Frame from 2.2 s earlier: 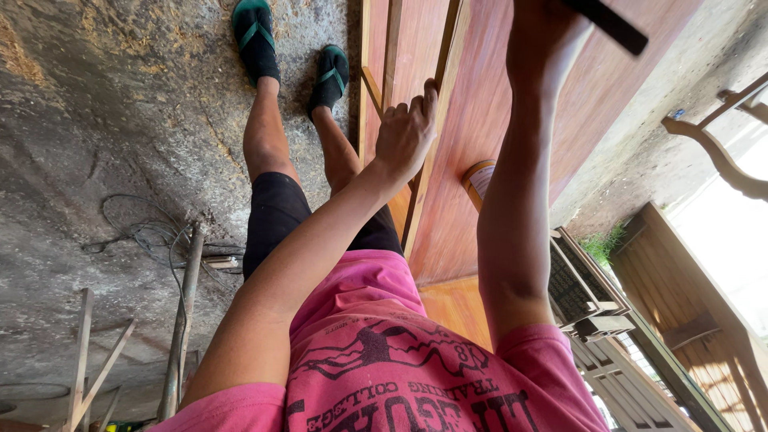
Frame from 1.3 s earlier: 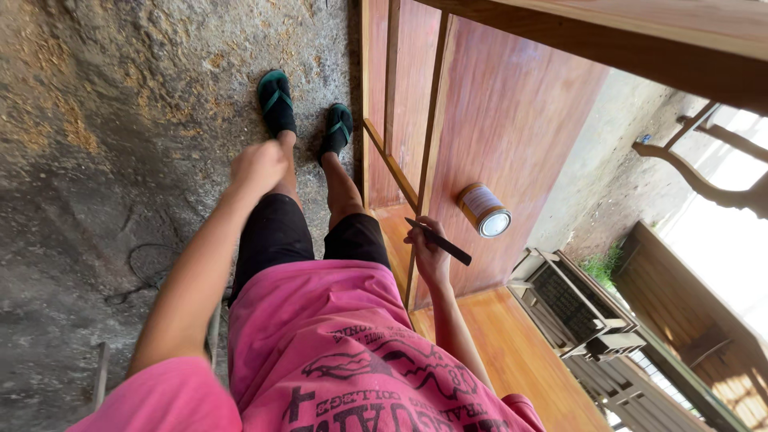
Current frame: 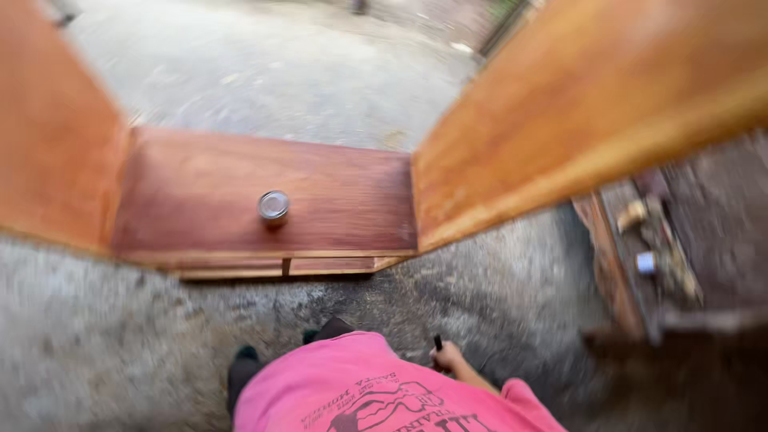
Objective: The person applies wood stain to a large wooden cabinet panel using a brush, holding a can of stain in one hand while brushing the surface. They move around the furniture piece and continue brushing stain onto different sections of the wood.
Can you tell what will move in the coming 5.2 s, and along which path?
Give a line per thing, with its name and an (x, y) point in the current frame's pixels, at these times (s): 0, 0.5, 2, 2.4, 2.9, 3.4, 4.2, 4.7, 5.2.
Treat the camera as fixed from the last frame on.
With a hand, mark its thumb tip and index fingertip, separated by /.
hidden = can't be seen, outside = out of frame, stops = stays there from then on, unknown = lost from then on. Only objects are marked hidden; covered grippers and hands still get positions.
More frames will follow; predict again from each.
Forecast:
black-handled putty knife: (438, 346) (381, 304) (535, 265) (563, 224) (596, 159) (593, 142) (593, 153) (584, 162) (580, 163)
left hand: (210, 389)/(210, 399) (206, 335)/(199, 342) (535, 244)/(532, 247) (506, 201)/(500, 200) (476, 198)/(469, 200) (524, 126)/(518, 124) (549, 172)/(537, 175) (556, 159)/(544, 162) (564, 156)/(552, 159)
right hand: (421, 346)/(425, 352) (365, 300)/(366, 294) (539, 267)/(534, 268) (562, 225)/(558, 226) (597, 157)/(592, 152) (596, 139)/(592, 139) (596, 155)/(594, 151) (587, 166)/(585, 161) (585, 167)/(582, 162)

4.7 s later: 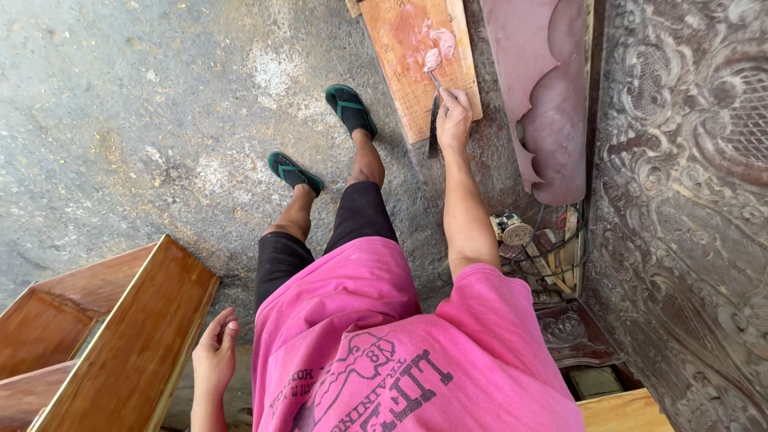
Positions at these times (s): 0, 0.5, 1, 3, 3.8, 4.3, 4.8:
black-handled putty knife: (438, 88) (434, 84) (382, 118) outside outside (28, 410) (27, 409)
left hand: (234, 324)/(230, 312) (241, 323)/(236, 311) (274, 310)/(281, 301) outside outside (93, 400)/(82, 397) (86, 390)/(70, 387)
right hand: (445, 98)/(442, 82) (444, 95)/(439, 80) (378, 115)/(373, 110) outside outside (26, 410)/(26, 411) (27, 408)/(26, 411)

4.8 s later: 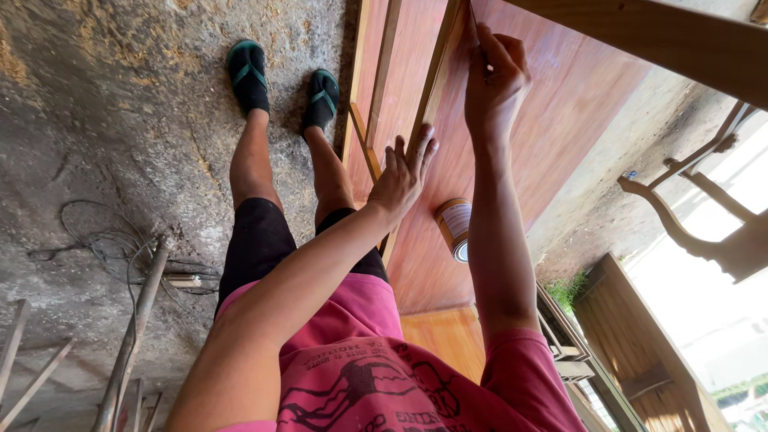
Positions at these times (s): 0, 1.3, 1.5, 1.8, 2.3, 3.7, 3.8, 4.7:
black-handled putty knife: (479, 42) (551, 83) (547, 82) (552, 83) (554, 73) (546, 86) (544, 94) (500, 57)
right hand: (480, 46)/(480, 22) (502, 39)/(489, 10) (500, 40)/(485, 9) (501, 40)/(488, 8) (502, 32)/(483, 5) (498, 44)/(477, 20) (495, 53)/(476, 26) (491, 68)/(476, 37)

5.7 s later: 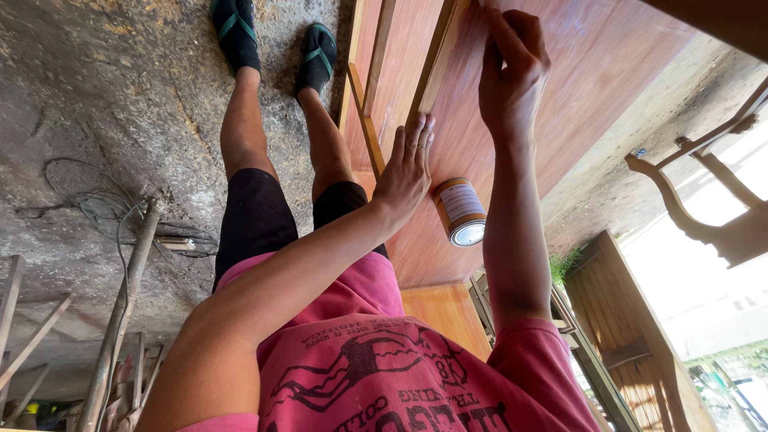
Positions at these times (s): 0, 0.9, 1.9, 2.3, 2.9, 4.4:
black-handled putty knife: (490, 10) (557, 61) (516, 59) (514, 50) stops
right hand: (497, 36)/(488, 2) (508, 29)/outside (498, 57)/(480, 33) (496, 46)/(475, 24) (493, 52)/(473, 35) (494, 50)/(474, 33)

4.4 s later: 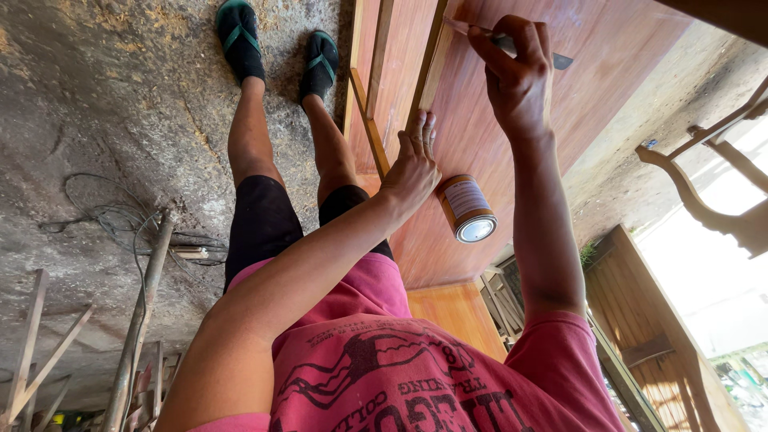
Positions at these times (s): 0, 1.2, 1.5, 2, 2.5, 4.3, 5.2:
black-handled putty knife: (506, 43) (570, 31) (584, 29) (581, 19) (569, 39) (587, 41) hidden

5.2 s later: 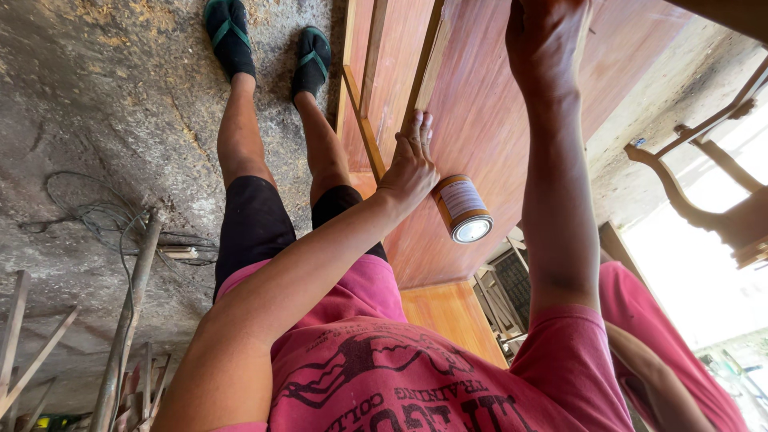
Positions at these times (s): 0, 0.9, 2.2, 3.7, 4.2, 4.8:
right hand: outside/(529, 11) (501, 43)/(477, 33) (457, 78)/(457, 53) (482, 61)/(482, 62) (453, 87)/(449, 69) (475, 74)/(471, 62)

